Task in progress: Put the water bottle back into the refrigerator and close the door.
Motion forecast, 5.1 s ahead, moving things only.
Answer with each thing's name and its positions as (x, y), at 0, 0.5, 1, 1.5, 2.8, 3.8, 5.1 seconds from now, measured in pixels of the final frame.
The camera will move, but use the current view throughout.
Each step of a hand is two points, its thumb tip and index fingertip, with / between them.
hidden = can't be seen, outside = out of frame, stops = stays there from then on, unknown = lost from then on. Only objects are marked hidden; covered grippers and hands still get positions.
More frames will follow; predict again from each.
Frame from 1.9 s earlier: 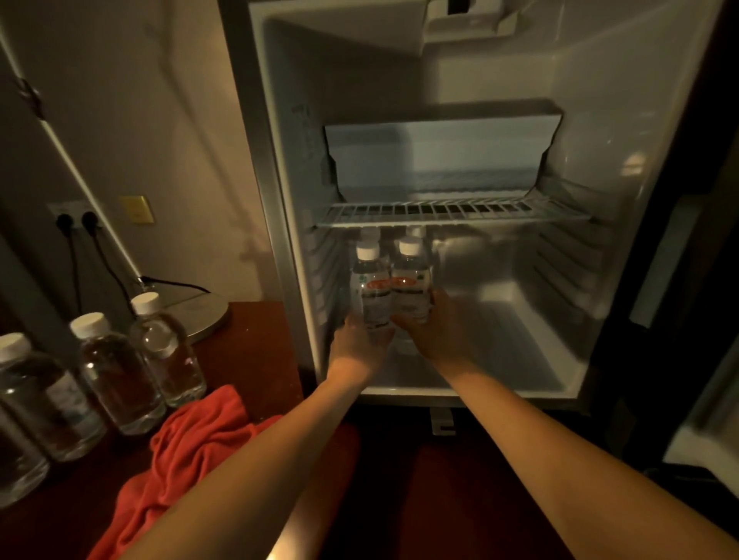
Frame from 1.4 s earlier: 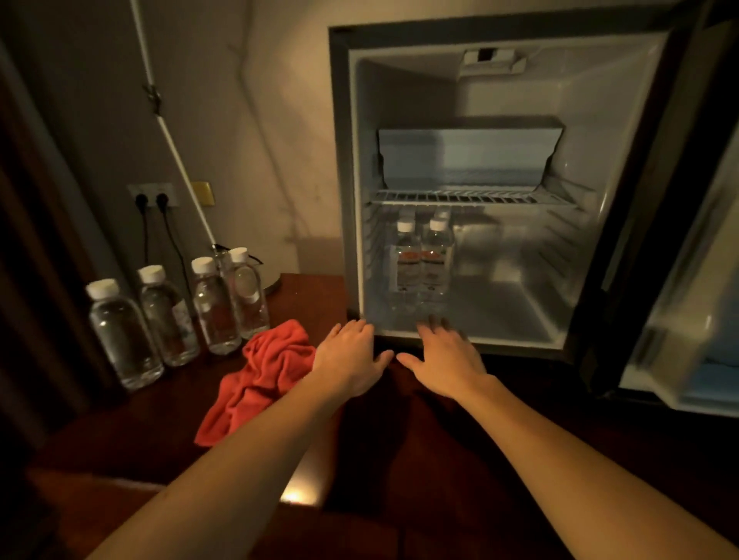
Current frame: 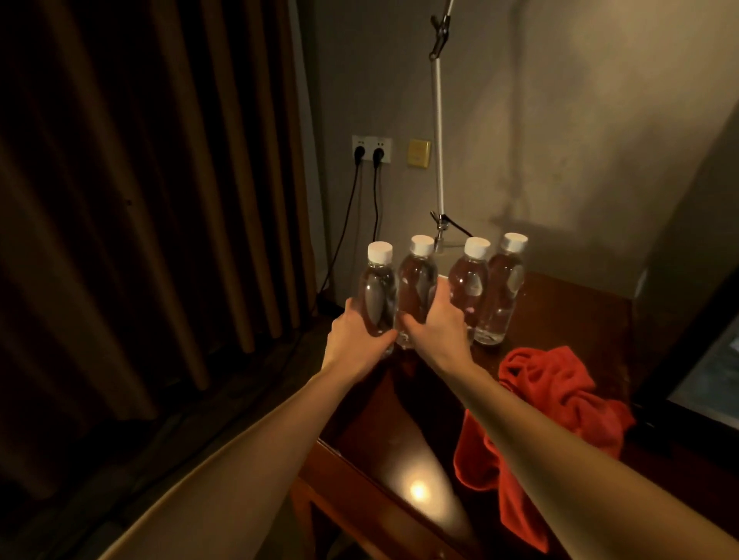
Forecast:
clear water bottle with white cap: (379, 297) (382, 320) (666, 367) outside outside stops
clear water bottle with white cap: (417, 289) (433, 322) outside outside outside stops
clear water bottle with white cap: (466, 288) (466, 288) (466, 288) (466, 288) (466, 288) (466, 288) (551, 300)
clear water bottle with white cap: (500, 291) (500, 291) (500, 291) (500, 291) (500, 291) (500, 291) (640, 305)
left hand: (399, 328)/(367, 300) (415, 358)/(385, 332) (716, 441)/(643, 396) outside outside (471, 357)/(441, 326) (597, 343)/(541, 312)
right hand: (398, 312)/(422, 286) (415, 346)/(451, 330) (732, 407)/outside outside outside (550, 352)/(575, 305) (612, 334)/(658, 310)

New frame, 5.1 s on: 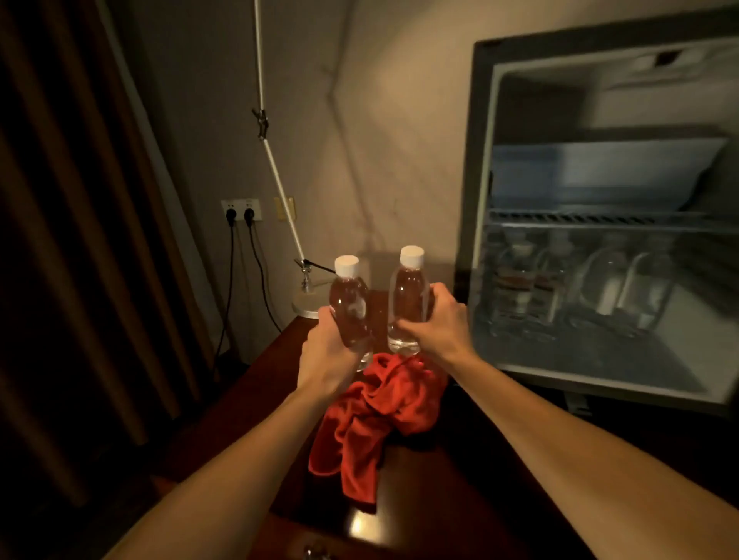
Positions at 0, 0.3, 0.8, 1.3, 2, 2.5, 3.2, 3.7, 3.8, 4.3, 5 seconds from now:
clear water bottle with white cap: (350, 312) (439, 311) (583, 314) (604, 306) (607, 291) (608, 298) stops
clear water bottle with white cap: (408, 301) (496, 318) (649, 322) (653, 305) (653, 290) (654, 300) stops
left hand: (379, 334)/(344, 322) (465, 347)/(433, 322) (611, 353)/(573, 322) (632, 336)/(593, 311) (622, 326)/(590, 294) (644, 347)/(607, 312) (685, 462)/(639, 386) outside outside outside outside
right hand: (393, 325)/(416, 302) (478, 343)/(506, 309) (619, 340)/(652, 316) (637, 320)/(667, 310) (637, 310)/(662, 296) (632, 340)/(640, 338) (686, 467)/(699, 405) outside outside outside unknown

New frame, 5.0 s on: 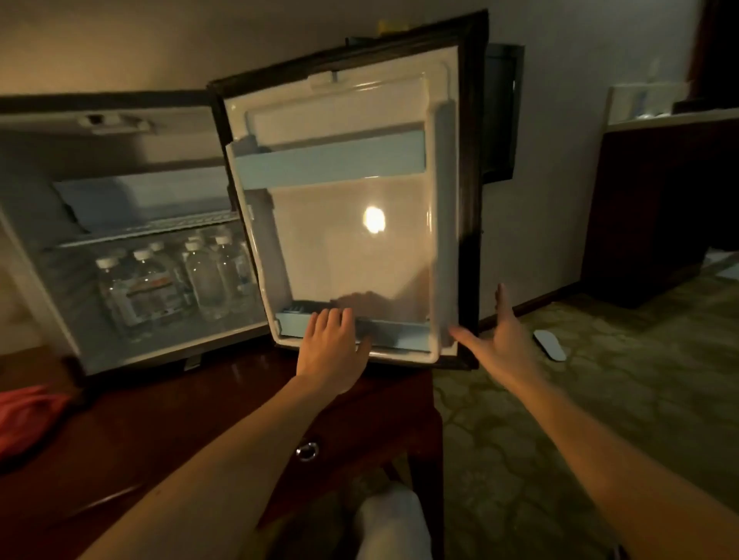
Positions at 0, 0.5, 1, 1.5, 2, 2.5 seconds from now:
mini refrigerator door: (346, 214) (287, 235) (125, 259) (103, 240) (131, 229) (142, 226)
left hand: (370, 335)/(352, 317) (272, 380)/(264, 334) (98, 429)/(108, 387) outside (29, 431)/(27, 404) (64, 385)/(60, 366)
right hand: (447, 326)/(494, 278) (328, 438)/(390, 371) (103, 527)/(173, 425) (32, 502)/(80, 410) (47, 433)/(66, 375) (91, 403)/(88, 356)

